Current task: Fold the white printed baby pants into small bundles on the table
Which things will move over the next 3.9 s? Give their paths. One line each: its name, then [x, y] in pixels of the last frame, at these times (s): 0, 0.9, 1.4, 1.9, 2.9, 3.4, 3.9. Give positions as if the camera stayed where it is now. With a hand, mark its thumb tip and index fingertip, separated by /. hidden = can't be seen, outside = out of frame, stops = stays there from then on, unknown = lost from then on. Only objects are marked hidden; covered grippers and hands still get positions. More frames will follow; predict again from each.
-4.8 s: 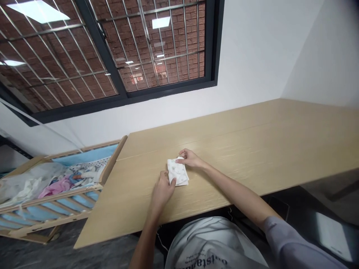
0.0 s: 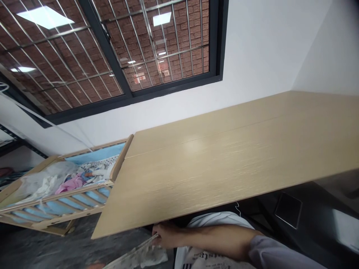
white printed baby pants: [137, 256] [159, 190] [182, 163] [182, 165] [180, 165] [170, 174] [170, 180]
right hand: [153, 246]/[153, 240] [182, 149]/[175, 141] [191, 136]/[191, 137] [188, 143]/[187, 140] [187, 143]/[188, 143] [170, 140]/[169, 140] [159, 151]/[161, 151]

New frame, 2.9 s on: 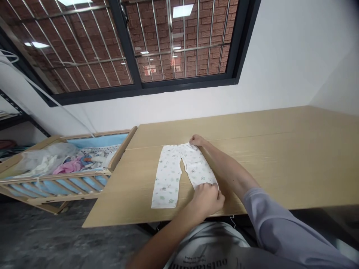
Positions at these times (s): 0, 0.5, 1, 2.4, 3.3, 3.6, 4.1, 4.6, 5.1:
white printed baby pants: [181, 166] [170, 174] [169, 180] [169, 177] [180, 182] [178, 173] [178, 167] [176, 162] [176, 167]
left hand: [219, 195]/[217, 196] [173, 195]/[176, 204] [155, 205]/[154, 217] [168, 217]/[167, 204] [168, 220]/[178, 209] [165, 171]/[169, 164] [167, 154]/[166, 152] [184, 192]/[177, 183] [181, 191]/[177, 181]
right hand: [191, 144]/[191, 144] [174, 138]/[174, 138] [162, 148]/[163, 148] [164, 157]/[161, 151] [197, 212]/[193, 211] [183, 164]/[179, 164] [178, 148]/[177, 148] [168, 182]/[160, 174] [170, 159]/[166, 151]

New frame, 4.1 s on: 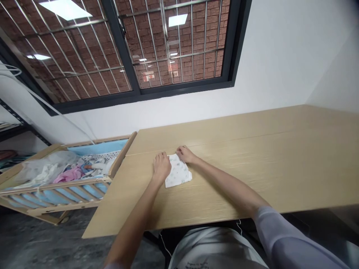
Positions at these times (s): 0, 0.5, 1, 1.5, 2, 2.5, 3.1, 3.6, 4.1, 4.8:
left hand: [167, 158]/[167, 156] [185, 196]/[178, 188] [183, 196]/[178, 185] [167, 186]/[171, 187] [172, 183]/[174, 185] [168, 164]/[169, 165] [183, 173]/[177, 161] [176, 179]/[174, 167] [173, 170]/[175, 166] [176, 169]/[172, 165]
right hand: [178, 151]/[177, 152] [169, 186]/[161, 179] [170, 163]/[167, 155] [189, 181]/[190, 180] [197, 182]/[197, 185] [185, 158]/[184, 159] [178, 174]/[176, 161] [184, 182]/[179, 159] [187, 167]/[183, 161] [175, 160]/[180, 156]

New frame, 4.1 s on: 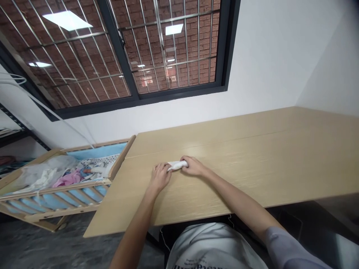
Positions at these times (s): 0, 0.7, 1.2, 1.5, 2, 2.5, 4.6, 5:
white printed baby pants: [177, 165] [179, 169] [180, 169] [180, 170] [180, 172] [180, 168] [144, 250] [131, 259]
left hand: [171, 171]/[173, 167] [174, 170]/[170, 167] [174, 173]/[171, 169] [190, 184]/[182, 174] [192, 188]/[185, 177] [173, 170]/[168, 174] unknown
right hand: [184, 167]/[181, 162] [173, 161]/[177, 157] [175, 161]/[177, 158] [174, 168]/[167, 162] [177, 169]/[170, 163] [182, 155]/[181, 156] [149, 261]/[143, 233] [151, 260]/[146, 252]

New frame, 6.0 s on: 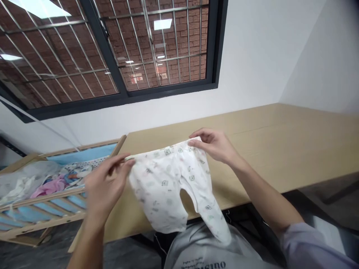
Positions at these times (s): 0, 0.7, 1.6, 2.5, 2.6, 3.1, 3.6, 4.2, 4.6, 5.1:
white printed baby pants: [174, 182] [178, 173] [176, 173] [164, 186] [165, 187] [162, 185] [163, 185] [164, 184] [165, 184] [171, 178]
left hand: [128, 162]/[123, 156] [160, 150]/[158, 148] [226, 200]/[219, 194] [152, 209]/[152, 225] [151, 211]/[152, 226] [166, 224]/[164, 208] [176, 229]/[171, 211] [165, 229]/[168, 213] [162, 228]/[167, 218] [162, 197]/[169, 191]
right hand: [191, 143]/[189, 139] [185, 145]/[181, 144] [184, 149]/[186, 148] [157, 153]/[157, 153] [156, 155]/[156, 155] [146, 181]/[141, 170] [159, 186]/[150, 177] [160, 166]/[155, 158] [183, 229]/[173, 213] [184, 188]/[180, 184]

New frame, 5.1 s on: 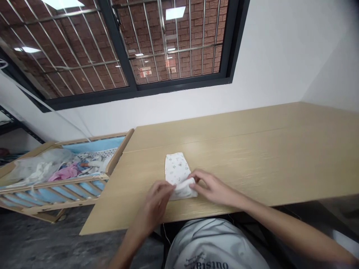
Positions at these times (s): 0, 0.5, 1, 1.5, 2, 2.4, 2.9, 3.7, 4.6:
white printed baby pants: [178, 175] [178, 169] [177, 165] [178, 171] [177, 168] [181, 169] [181, 163] stops
left hand: [168, 193]/[176, 188] [169, 153]/[171, 154] [186, 194]/[177, 187] [186, 194]/[177, 183] [168, 186]/[171, 185] [171, 184]/[173, 185] [169, 158]/[170, 158] [188, 167]/[181, 154] [179, 174]/[178, 164]
right hand: [192, 186]/[187, 182] [182, 155]/[180, 154] [167, 184]/[159, 176] [169, 161]/[166, 153] [186, 182]/[183, 173] [194, 177]/[195, 180] [187, 153]/[187, 151] [180, 170]/[176, 157] [185, 162]/[185, 152]

